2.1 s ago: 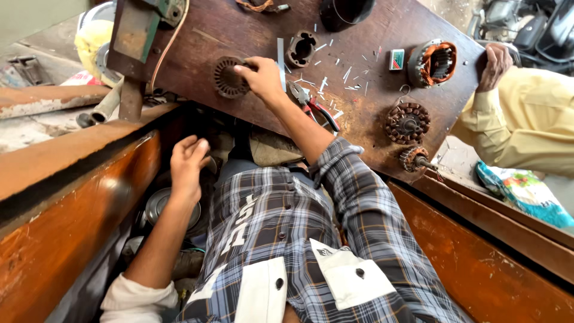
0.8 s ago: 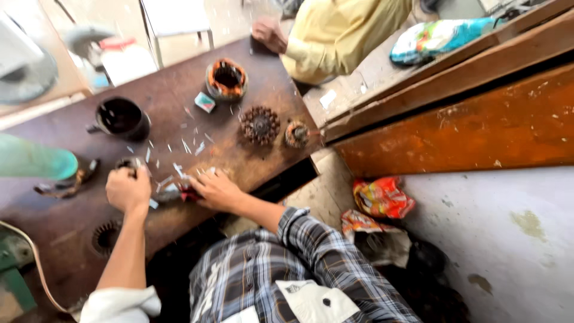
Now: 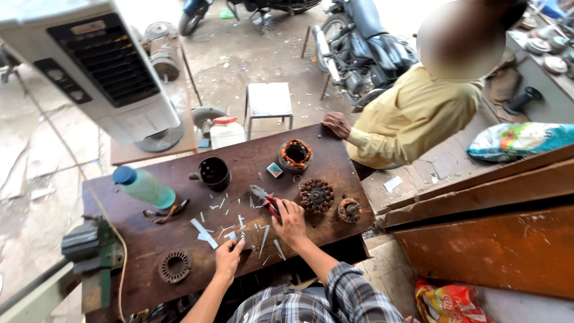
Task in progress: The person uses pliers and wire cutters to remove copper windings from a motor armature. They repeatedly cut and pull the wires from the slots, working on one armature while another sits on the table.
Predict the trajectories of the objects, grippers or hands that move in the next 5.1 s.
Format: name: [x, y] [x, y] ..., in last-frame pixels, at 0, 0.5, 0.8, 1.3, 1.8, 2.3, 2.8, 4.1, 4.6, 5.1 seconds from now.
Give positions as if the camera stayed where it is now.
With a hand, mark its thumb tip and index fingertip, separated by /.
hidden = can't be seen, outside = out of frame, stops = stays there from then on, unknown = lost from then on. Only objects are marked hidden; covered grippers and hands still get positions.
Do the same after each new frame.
small rusty stator core with white writing: [240, 242] [246, 240] [247, 246] [258, 249] stops
red and black pliers: [270, 202] [282, 208] stops
left hand: [243, 242]/[243, 249] [248, 238]/[245, 244] [245, 248]/[236, 247] [265, 297]/[248, 285] [211, 305]/[199, 311] [181, 322]/outside outside [542, 291]/[532, 289] [441, 263]/[453, 241] [157, 313]/outside
right hand: [274, 218]/[279, 202] [285, 241]/[278, 234] [292, 237]/[288, 231] [260, 258]/[250, 278] outside [270, 274]/[261, 264] [296, 254]/[291, 235] [304, 243]/[301, 227] [299, 241]/[297, 226] [295, 247]/[291, 231]

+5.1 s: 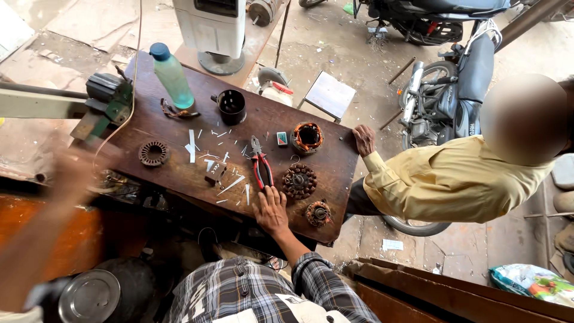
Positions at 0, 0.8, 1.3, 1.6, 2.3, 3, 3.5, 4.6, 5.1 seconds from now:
small rusty stator core with white writing: [215, 173] [215, 173] [215, 173] [215, 173] [200, 160] [132, 140] [133, 147] [170, 168] [194, 161]
red and black pliers: [260, 163] [260, 163] [260, 163] [260, 163] [249, 156] [256, 158] stops
bunch of white insulation paper scraps: [224, 163] [224, 163] [224, 163] [224, 163] [224, 163] [208, 146] [199, 130] [211, 129] [214, 132]
left hand: [115, 161]/[96, 171] [174, 255]/[156, 247] [189, 241]/[178, 234] [178, 233]/[171, 231] [217, 184]/[210, 174] [150, 167]/[142, 162] [149, 169]/[141, 164] [173, 182]/[167, 170] [202, 178]/[198, 155]
right hand: [254, 204]/[261, 191] [257, 201]/[264, 188] [251, 204]/[259, 191] [251, 200]/[260, 188] [250, 177]/[266, 165] [196, 168]/[220, 153] [178, 165]/[197, 146] [191, 152]/[212, 138] [234, 162]/[242, 157]

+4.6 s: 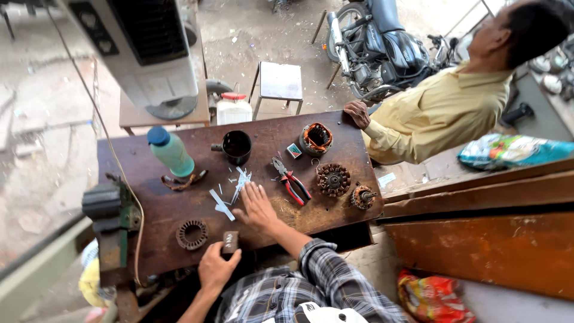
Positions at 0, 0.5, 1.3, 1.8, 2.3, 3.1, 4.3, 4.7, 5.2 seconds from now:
small rusty stator core with white writing: [231, 242] [249, 221] [267, 227] [259, 237] [265, 213] [272, 197] [287, 201] [299, 195] [300, 195]
green and white matchbox: [294, 151] [294, 151] [294, 151] [294, 151] [294, 151] [281, 145] hidden hidden hidden
bunch of white insulation paper scraps: [241, 182] [258, 180] stops
left hand: [238, 251]/[223, 244] [264, 231]/[246, 213] [254, 190]/[289, 189] [259, 243]/[249, 224] [269, 223]/[253, 218] [272, 211]/[256, 200] [272, 209]/[268, 205] [278, 212]/[271, 198] [287, 211]/[273, 205]
right hand: [235, 214]/[244, 189] [283, 200]/[286, 190] [326, 191]/[325, 177] [527, 187]/[482, 187] [313, 201]/[320, 187] [280, 153]/[275, 144] [339, 240]/[341, 236] [342, 238]/[342, 235] [335, 235]/[335, 232]

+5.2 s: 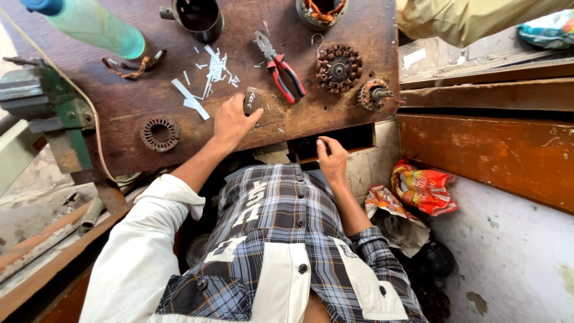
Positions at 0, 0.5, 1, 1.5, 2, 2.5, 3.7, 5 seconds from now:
small rusty stator core with white writing: [252, 100] [272, 94] [272, 94] [272, 94] [272, 94] [247, 92] [251, 105] [251, 105]
red and black pliers: [279, 68] [290, 64] [252, 78] stops
small copper-wound armature with shaft and leads: [374, 94] [374, 94] [374, 94] [374, 94] [382, 78] [362, 89] [362, 89] [255, 193]
left hand: [262, 111]/[246, 102] [255, 139]/[238, 123] [241, 151]/[229, 138] [247, 151]/[236, 134] [241, 157]/[229, 143] [255, 104]/[239, 97] [244, 214]/[232, 217] [241, 215]/[259, 160]
right hand: [319, 140]/[320, 137] [289, 90]/[297, 68] [345, 70]/[358, 57] [352, 50]/[357, 46] [393, 66]/[397, 59] [327, 136]/[328, 129] [306, 147]/[305, 142] [270, 188]/[263, 172]

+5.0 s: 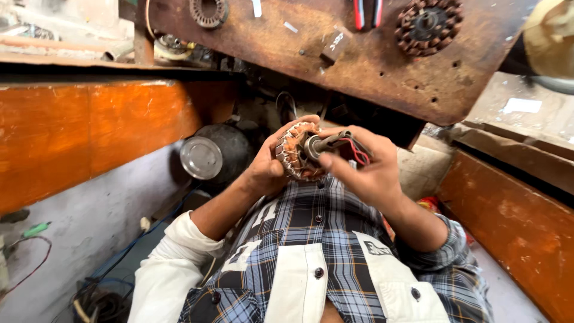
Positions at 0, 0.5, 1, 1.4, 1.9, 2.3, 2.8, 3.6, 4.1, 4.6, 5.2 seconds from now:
small copper-wound armature with shaft and leads: [303, 151] [289, 159] [292, 163] [298, 165] [319, 129] [419, 90] [512, 40] stops
left hand: [277, 166]/[318, 114] [266, 197]/[296, 119] [266, 196]/[307, 124] [268, 191]/[317, 127] [322, 161]/[317, 98] [296, 125]/[283, 107] [321, 140]/[312, 142] [343, 100]/[341, 96] [359, 77]/[349, 72] outside [342, 95]/[341, 79]
right hand: [322, 155]/[323, 133] [299, 187]/[310, 149] [299, 189]/[310, 157] [302, 190]/[314, 159] [360, 122]/[349, 123] [422, 87]/[424, 86] [465, 104]/[468, 88] [451, 93]/[451, 67] [447, 91]/[450, 61] [423, 102]/[429, 81] [421, 80]/[416, 62]

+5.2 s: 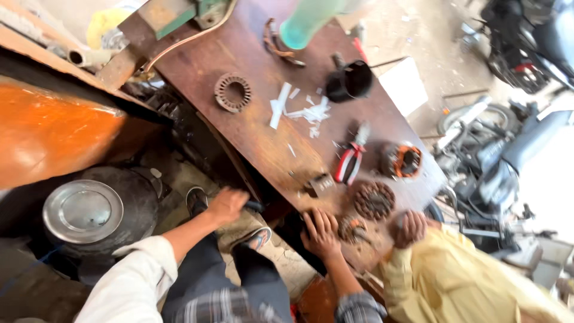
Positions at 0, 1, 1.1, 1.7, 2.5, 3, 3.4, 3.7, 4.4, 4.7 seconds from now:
small copper-wound armature with shaft and leads: [352, 230] [352, 230] [352, 230] [352, 230] [348, 217] [347, 221] [345, 224] [347, 221] [338, 217] [330, 206]
black-handled metal snips: [252, 205] [345, 222] [360, 227] [344, 256] [328, 261] [353, 259] [357, 265] [343, 278] [315, 263] [318, 266]
left hand: [241, 208]/[247, 194] [326, 168]/[332, 169] [337, 197]/[343, 197] [346, 252]/[354, 242] [341, 229]/[358, 206] [332, 236]/[356, 209] [331, 238]/[356, 211] [341, 237]/[354, 216] [351, 221]/[349, 212] [342, 204]/[339, 205]
right hand: [305, 229]/[306, 214] [325, 244]/[319, 235] [336, 249]/[326, 242] [318, 269]/[317, 262] [310, 282]/[324, 268] [343, 291]/[371, 276] [351, 299]/[376, 277] [327, 306]/[338, 286] [303, 286]/[306, 272] [303, 289]/[304, 277]

